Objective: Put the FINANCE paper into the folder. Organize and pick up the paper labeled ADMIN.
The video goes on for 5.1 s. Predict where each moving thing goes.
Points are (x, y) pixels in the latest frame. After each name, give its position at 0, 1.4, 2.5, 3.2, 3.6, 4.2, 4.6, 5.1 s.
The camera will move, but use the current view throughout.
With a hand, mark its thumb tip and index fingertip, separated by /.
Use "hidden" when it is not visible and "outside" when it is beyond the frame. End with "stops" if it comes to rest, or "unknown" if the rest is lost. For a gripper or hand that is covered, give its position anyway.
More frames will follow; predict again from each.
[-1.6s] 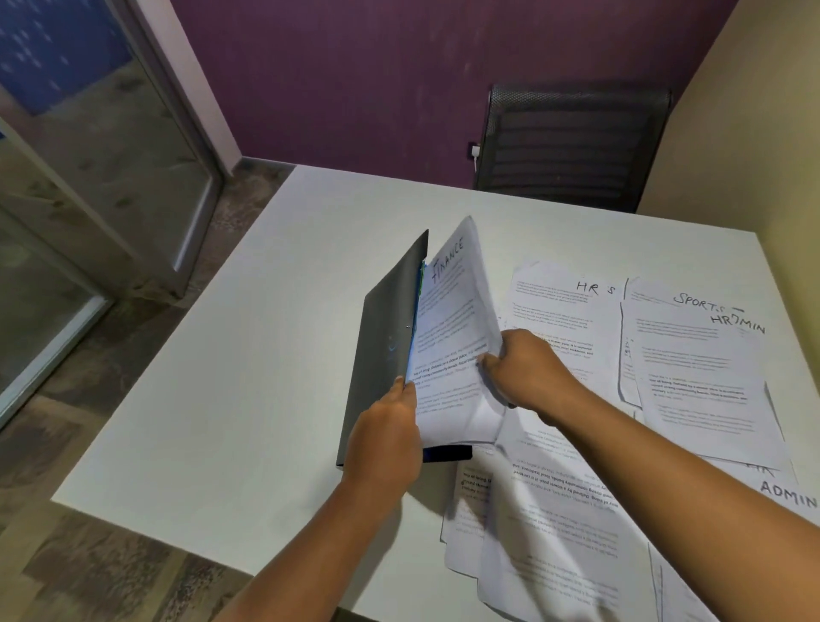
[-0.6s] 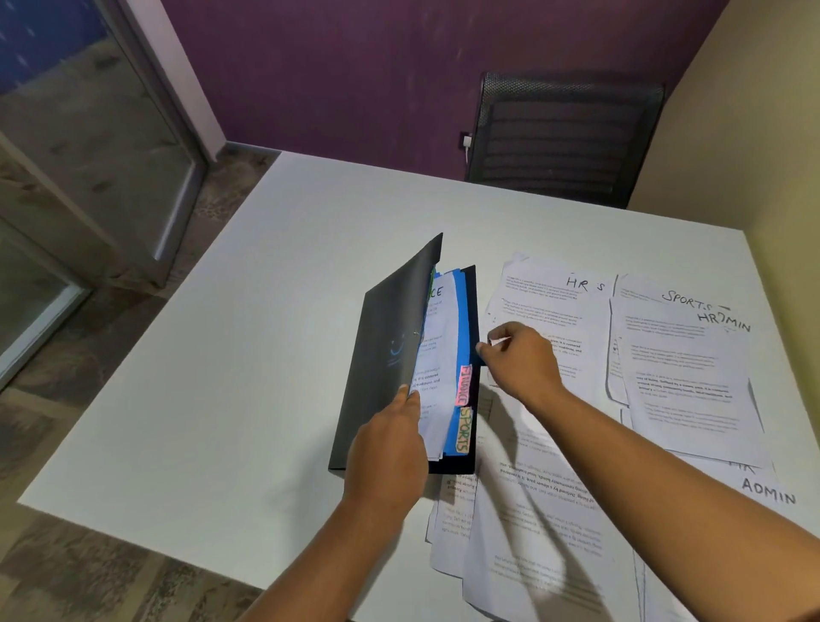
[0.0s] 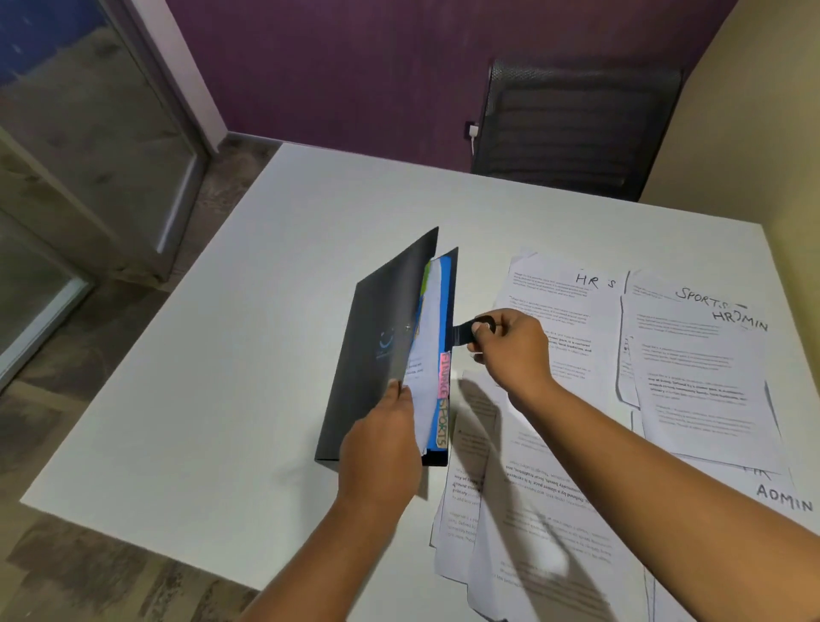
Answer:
black folder with smiley logo: (382, 349) (370, 366) stops
sheet labeled ADMIN: (557, 526) (624, 543) (651, 559) (663, 366) (790, 415) hidden hidden hidden
sheet labeled ADMIN: (756, 519) (759, 599) outside (637, 527) (724, 484) (706, 445) (694, 377) (682, 328)
left hand: (410, 419)/(398, 367) (535, 518)/(486, 490) (517, 503)/(527, 517) (524, 430)/(548, 451) (590, 467)/(614, 465) (606, 429)/(622, 419) (585, 385)/(598, 391) (570, 358)/(582, 358)
right hand: (478, 327)/(474, 328) (809, 615)/outside outside (668, 538)/(658, 527) (725, 517)/(739, 514) (709, 473)/(712, 478) (714, 401)/(703, 394) (728, 383)/(767, 412)

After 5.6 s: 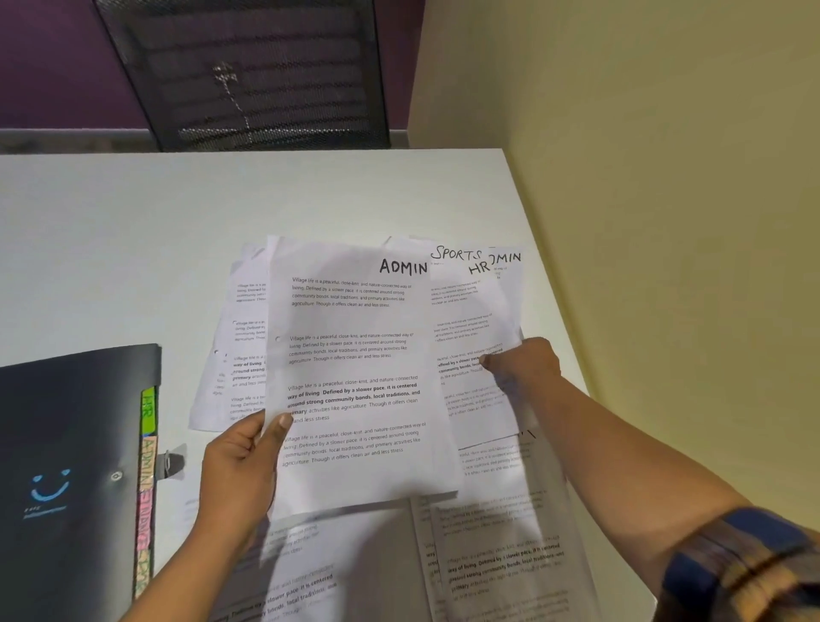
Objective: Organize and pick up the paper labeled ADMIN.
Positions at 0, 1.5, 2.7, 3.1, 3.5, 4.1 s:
sheet labeled ADMIN: (359, 378) (367, 379) (469, 384) hidden hidden hidden
sheet labeled ADMIN: (507, 295) (594, 267) (408, 437) (404, 482) (388, 437) (423, 357)
sheet labeled HR: (464, 353) hidden hidden (437, 278) stops
sheet labeled HR: (247, 340) (247, 340) (247, 340) (247, 340) (247, 340) (279, 348)
left hand: (288, 415)/(298, 418) (284, 429)/(299, 419) (311, 544)/(291, 514) (325, 546)/(325, 534) (307, 486)/(309, 465) (232, 371)/(203, 372)
right hand: (479, 359)/(504, 364) (700, 306)/(694, 299) (474, 505)/(487, 467) (445, 520)/(457, 478) (452, 486)/(452, 476) (460, 373)/(458, 368)

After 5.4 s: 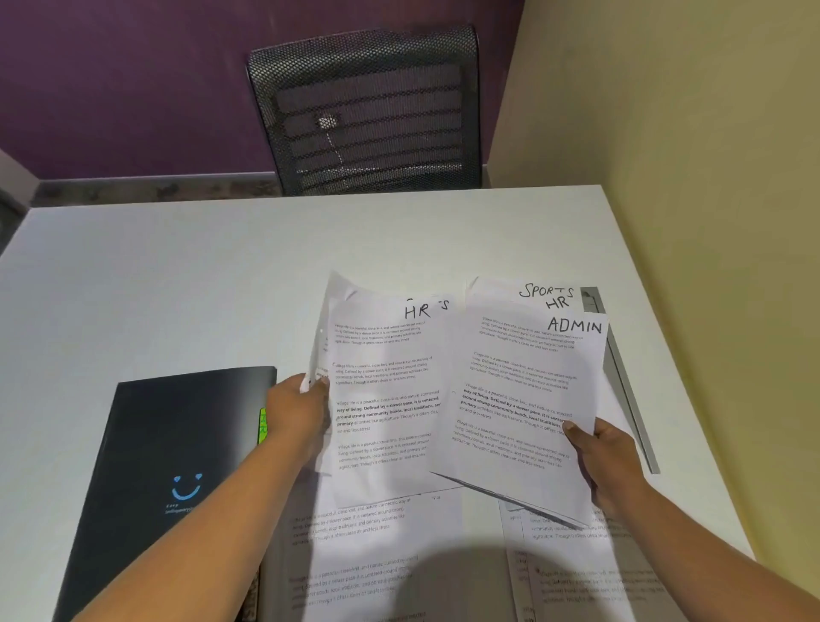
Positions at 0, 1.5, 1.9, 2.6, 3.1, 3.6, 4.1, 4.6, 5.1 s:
sheet labeled ADMIN: hidden hidden hidden hidden (523, 311) (498, 414) (475, 426) (494, 426) (421, 442)
sheet labeled ADMIN: (525, 408) (523, 406) (524, 407) (526, 394) (480, 351) hidden hidden hidden hidden
sheet labeled ADMIN: hidden (438, 318) (445, 316) (291, 326) (519, 599) outside outside outside outside
sheet labeled HR: (382, 391) (385, 400) (392, 396) (360, 419) stops
left hand: (323, 379)/(328, 391) (351, 394)/(336, 386) (347, 374)/(337, 388) (211, 365)/(219, 342) outside/(328, 519) outside outside/(279, 596) outside outside/(340, 618)
right hand: (562, 427)/(559, 419) (563, 422)/(562, 418) (563, 423)/(562, 414) (574, 417)/(570, 411) (566, 546)/(615, 591) outside outside outside outside

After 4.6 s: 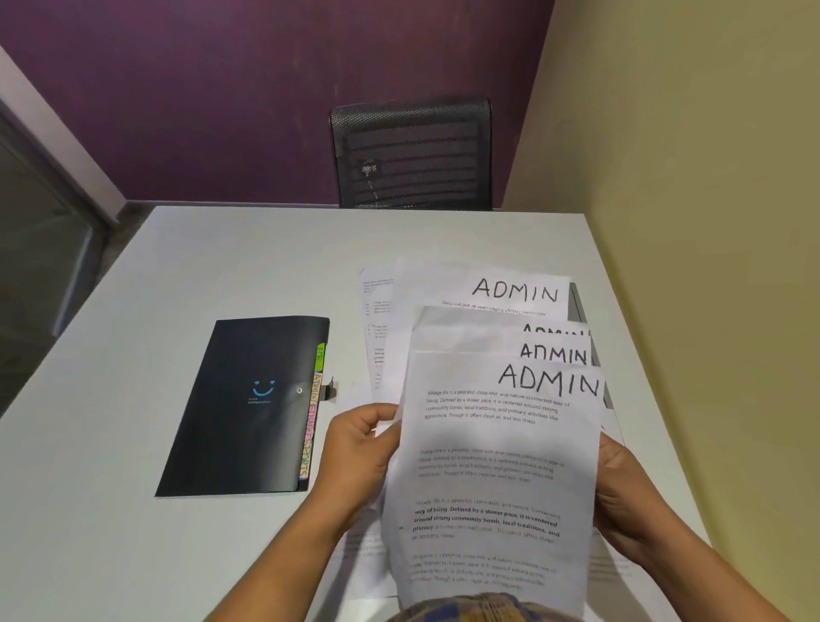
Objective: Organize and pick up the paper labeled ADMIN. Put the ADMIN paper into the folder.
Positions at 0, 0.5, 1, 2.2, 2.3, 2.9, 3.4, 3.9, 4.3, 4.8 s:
black folder with smiley logo: (250, 403) (250, 403) (250, 403) (250, 403) (250, 403) (250, 403) (250, 403) (250, 403) (250, 403) (223, 401)
sheet labeled ADMIN: (480, 287) (440, 301) (475, 273) hidden hidden hidden hidden hidden hidden hidden
sheet labeled ADMIN: (497, 481) (476, 479) (478, 463) (488, 395) (486, 395) (486, 380) (451, 393) (422, 438) (417, 446) (415, 441)
left hand: (416, 421)/(416, 415) (394, 416)/(386, 405) (425, 398)/(415, 379) (451, 392)/(450, 368) (447, 390)/(447, 369) (452, 387)/(446, 364) (396, 394)/(398, 381) (357, 462)/(350, 475) (307, 440)/(285, 435) (271, 469)/(277, 407)
right hand: (540, 451)/(531, 425) (525, 487)/(516, 467) (514, 436)/(515, 420) (509, 402)/(523, 377) (509, 398)/(528, 376) (493, 404)/(508, 385) (496, 410)/(489, 415) (474, 443)/(467, 446) (463, 462)/(456, 464) (458, 463)/(450, 467)

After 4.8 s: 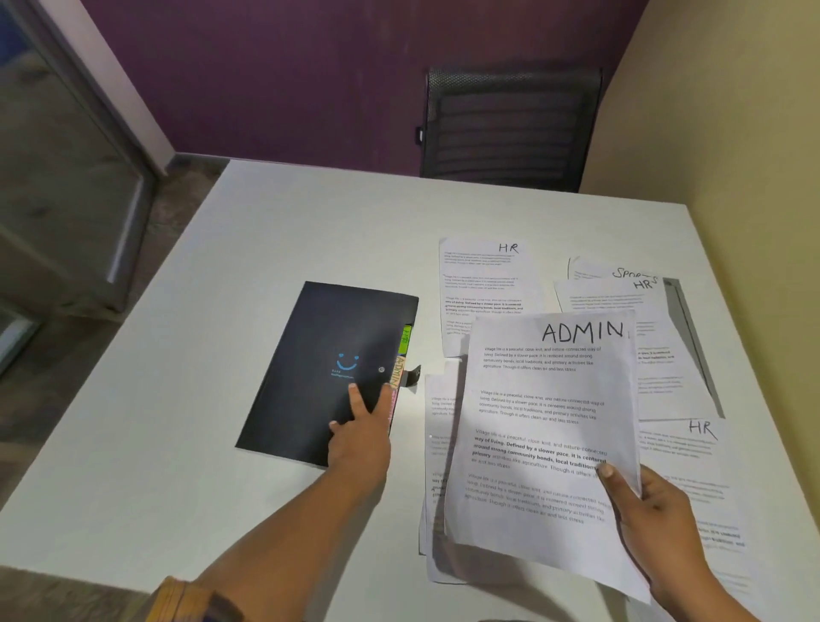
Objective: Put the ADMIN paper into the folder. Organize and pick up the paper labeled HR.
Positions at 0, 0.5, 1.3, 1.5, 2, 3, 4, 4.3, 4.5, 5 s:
black folder with smiley logo: (333, 372) (320, 360) (324, 362) (323, 364) (324, 367) (345, 372) (336, 386) stops
sheet labeled ADMIN: (547, 436) (504, 399) (439, 356) (423, 359) (407, 345) (391, 355) hidden hidden hidden hidden
sheet labeled HR: (488, 500) (488, 500) (488, 500) (488, 500) (488, 500) (488, 500) (488, 500) (504, 473) (516, 473) (553, 472)
sheet labeled HR: (692, 494) (692, 494) (692, 494) (692, 494) (692, 494) (692, 494) (692, 494) (698, 520) (702, 523) (752, 535)
left hand: (372, 444)/(378, 382) (351, 422)/(337, 395) (347, 450)/(341, 397) (348, 437)/(347, 379) (361, 440)/(345, 377) (380, 431)/(357, 379) (430, 464)/(401, 452) (475, 495)/(437, 482) (467, 497)/(463, 500) (484, 475)/(496, 483)
right hand: (601, 465)/(591, 468) (557, 423)/(549, 421) (498, 383)/(485, 378) (472, 377)/(466, 367) (464, 354)/(464, 366) (383, 379)/(400, 369) (663, 563)/(661, 546) (717, 542)/(741, 524) (729, 547)/(767, 529) (784, 553)/(781, 559)

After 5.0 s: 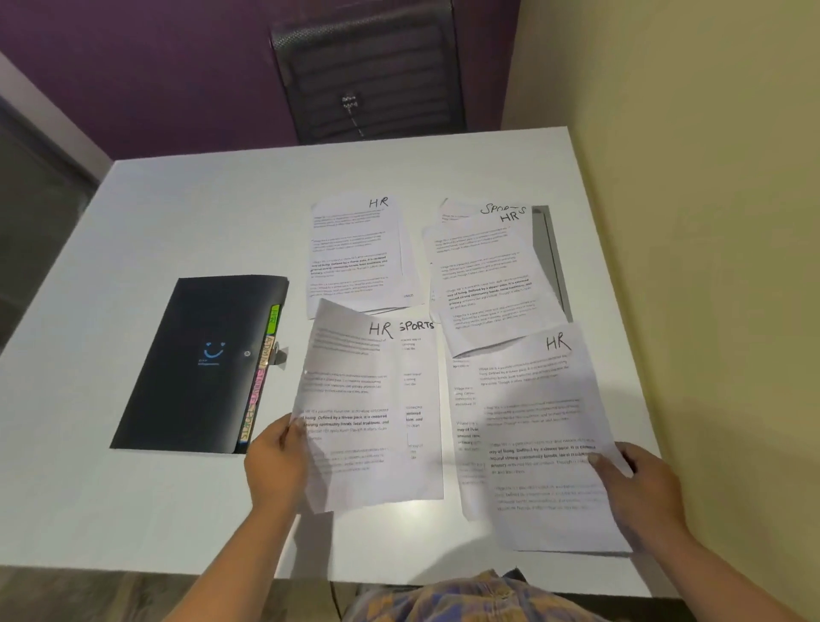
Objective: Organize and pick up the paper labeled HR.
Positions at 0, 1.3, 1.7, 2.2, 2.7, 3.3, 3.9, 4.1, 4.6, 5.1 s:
sheet labeled HR: (352, 408) (378, 230) (375, 204) hidden hidden hidden (366, 207) hidden hidden hidden
sheet labeled HR: (545, 439) (372, 387) (368, 333) (360, 289) (350, 280) (342, 285) hidden hidden hidden hidden
sheet labeled HR: (489, 281) (489, 281) (489, 281) (489, 281) (489, 278) (465, 256) (407, 313) (408, 307) (458, 289) (472, 308)
sheet labeled HR: (355, 253) (355, 253) (355, 253) (355, 253) (355, 253) (355, 253) (355, 253) (355, 253) (353, 254) (338, 232)
left hand: (297, 420)/(311, 426) (322, 391)/(333, 383) (315, 329)/(319, 372) (321, 298)/(334, 305) (314, 291)/(325, 294) (310, 303)/(318, 301) (335, 300)/(346, 298) (344, 296)/(361, 310) (338, 281)/(307, 287) (302, 243)/(307, 254)
right hand: (594, 452)/(590, 458) (421, 384)/(421, 375) (417, 345)/(418, 346) (476, 296)/(472, 300) (523, 308)/(535, 306) (508, 275)/(504, 273) (434, 303)/(432, 302) (432, 298)/(433, 293) (455, 291)/(478, 300) (485, 315)/(489, 306)

